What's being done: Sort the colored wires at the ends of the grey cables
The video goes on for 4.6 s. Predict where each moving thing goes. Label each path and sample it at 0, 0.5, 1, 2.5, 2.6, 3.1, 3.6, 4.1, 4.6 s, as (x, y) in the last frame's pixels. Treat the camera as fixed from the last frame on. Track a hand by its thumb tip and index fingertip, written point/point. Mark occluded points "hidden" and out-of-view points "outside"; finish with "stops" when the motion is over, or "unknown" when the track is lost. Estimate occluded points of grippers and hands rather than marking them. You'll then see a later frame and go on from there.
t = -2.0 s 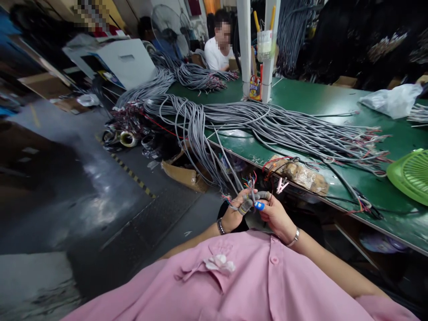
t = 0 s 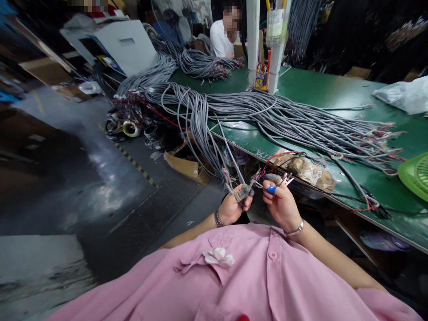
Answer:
grey cables with colored wire ends: (246, 188) (247, 189) (243, 188) (258, 196) (260, 198) (257, 208) (230, 189) (213, 176) (228, 198)
left hand: (222, 190)/(224, 193) (225, 192)/(226, 195) (217, 191)/(220, 195) (231, 201)/(227, 198) (234, 203)/(230, 200) (230, 213)/(228, 209) unknown
right hand: (243, 188)/(246, 183) (233, 183)/(235, 183) (232, 190)/(234, 186) (259, 212)/(260, 203) (253, 209)/(255, 198) (238, 208)/(239, 204) (218, 190)/(217, 185) (191, 188)/(193, 174) (208, 177)/(215, 181)

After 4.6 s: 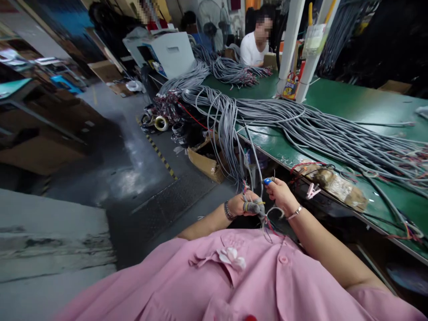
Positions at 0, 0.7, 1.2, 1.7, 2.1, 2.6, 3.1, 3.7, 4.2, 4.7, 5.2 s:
grey cables with colored wire ends: (257, 203) (283, 211) (303, 225) (314, 204) (309, 202) (309, 205) (306, 215) (297, 218) (297, 219) (286, 201) (297, 215)
pink clip: (312, 192) (312, 192) (312, 192) (312, 192) (320, 197) stops
left hand: (232, 204)/(235, 209) (260, 212)/(254, 212) (279, 223)/(272, 223) (284, 197)/(281, 201) (283, 194)/(278, 199) (282, 197)/(277, 203) (278, 209)/(272, 211) (270, 212)/(263, 213) (270, 214)/(262, 214) (260, 195)/(257, 199) (267, 212)/(261, 211)
right hand: (238, 180)/(242, 184) (268, 211)/(268, 218) (300, 211)/(303, 223) unknown

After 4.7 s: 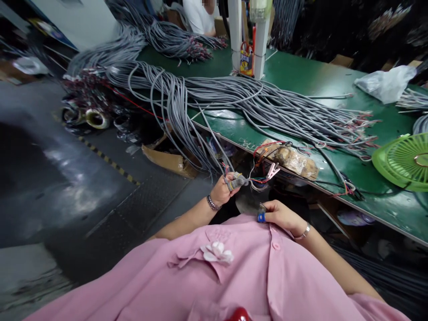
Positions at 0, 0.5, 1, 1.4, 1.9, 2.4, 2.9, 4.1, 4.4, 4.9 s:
grey cables with colored wire ends: (243, 182) (252, 194) (250, 190) (260, 179) (263, 181) (255, 198) (237, 184) (254, 195) (258, 199) (255, 199)
left hand: (217, 181)/(218, 185) (225, 198)/(222, 196) (221, 190)/(223, 190) (231, 178)/(232, 181) (237, 180)/(235, 183) (228, 198)/(228, 200) (210, 188)/(213, 190) (224, 198)/(226, 195) stops
right hand: (234, 215)/(239, 218) (237, 193)/(238, 198) (263, 178)/(260, 184) (256, 166)/(247, 176) (255, 163)/(247, 169) (258, 175)/(247, 181) (235, 203)/(227, 185) (261, 185)/(260, 193) (248, 190)/(248, 196) (236, 200)/(238, 202)

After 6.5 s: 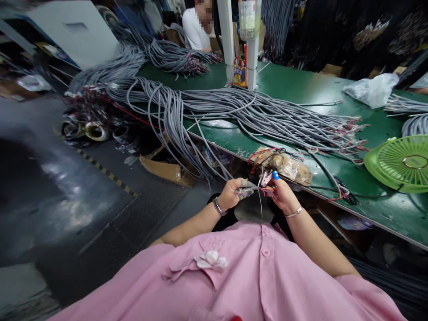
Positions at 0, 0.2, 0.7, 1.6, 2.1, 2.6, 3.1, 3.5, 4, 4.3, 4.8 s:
grey cables with colored wire ends: (253, 186) (255, 186) (255, 192) (254, 195) (255, 196) (248, 206) (235, 184) (241, 189) (242, 194) (233, 187) (238, 193)
left hand: (228, 191)/(229, 189) (231, 190)/(232, 189) (230, 197)/(231, 195) (227, 198)/(227, 197) (231, 199)/(231, 194) (221, 209)/(223, 205) (222, 200)/(222, 190) (225, 201)/(223, 190) (215, 204)/(213, 211) (208, 198)/(208, 202) (213, 202)/(213, 203)
right hand: (248, 171)/(241, 181) (249, 169)/(240, 177) (253, 170)/(241, 179) (249, 172)/(241, 179) (249, 171)/(241, 177) (254, 177)/(244, 185) (228, 206)/(228, 207) (213, 199)/(218, 198) (222, 194)/(221, 199) (216, 199)/(217, 193) (216, 193)/(221, 188)

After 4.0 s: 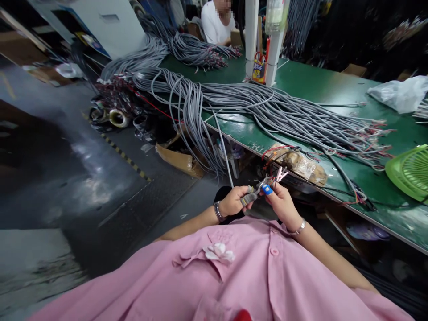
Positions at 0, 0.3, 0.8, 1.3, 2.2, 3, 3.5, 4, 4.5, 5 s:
grey cables with colored wire ends: (257, 189) (249, 181) (254, 187) (251, 185) (249, 184) (246, 185) (243, 193) (247, 195) (223, 171) (242, 188)
left hand: (230, 195)/(227, 202) (224, 189)/(223, 193) (228, 194)/(227, 195) (223, 188)/(225, 193) (221, 189)/(223, 194) (221, 183)/(219, 185) (205, 182)/(207, 183) (220, 198)/(222, 202) (201, 174)/(205, 179) (215, 192)/(220, 201)
right hand: (239, 187)/(237, 191) (232, 191)/(232, 186) (232, 185)/(237, 181) (232, 182)/(237, 179) (229, 184)/(236, 177) (233, 189)/(234, 181) (233, 189)/(232, 182) (232, 186)/(234, 180) (223, 199)/(221, 192) (225, 189)/(225, 192)

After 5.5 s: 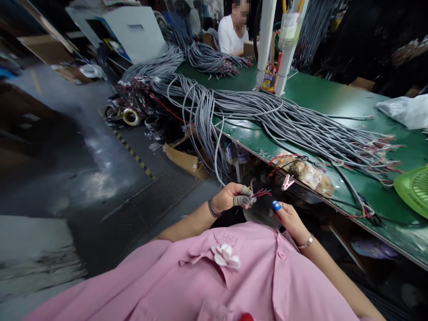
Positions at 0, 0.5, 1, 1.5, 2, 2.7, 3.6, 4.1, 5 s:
grey cables with colored wire ends: (253, 194) (281, 189) (284, 193) (283, 201) (270, 207) (281, 205) (274, 210) (275, 204) (263, 221)
left hand: (223, 200)/(226, 201) (254, 190)/(252, 192) (259, 192)/(254, 194) (255, 199)/(253, 200) (243, 208)/(241, 207) (254, 203)/(253, 202) (243, 211)/(242, 212) (242, 203)/(242, 198) (232, 220)/(231, 222)
right hand: (249, 201)/(248, 211) (270, 180)/(263, 187) (270, 176)/(265, 185) (276, 180)/(264, 186) (277, 182)/(265, 188) (272, 175)/(262, 182) (263, 208)/(261, 196) (256, 211)/(255, 217) (258, 209)/(260, 215)

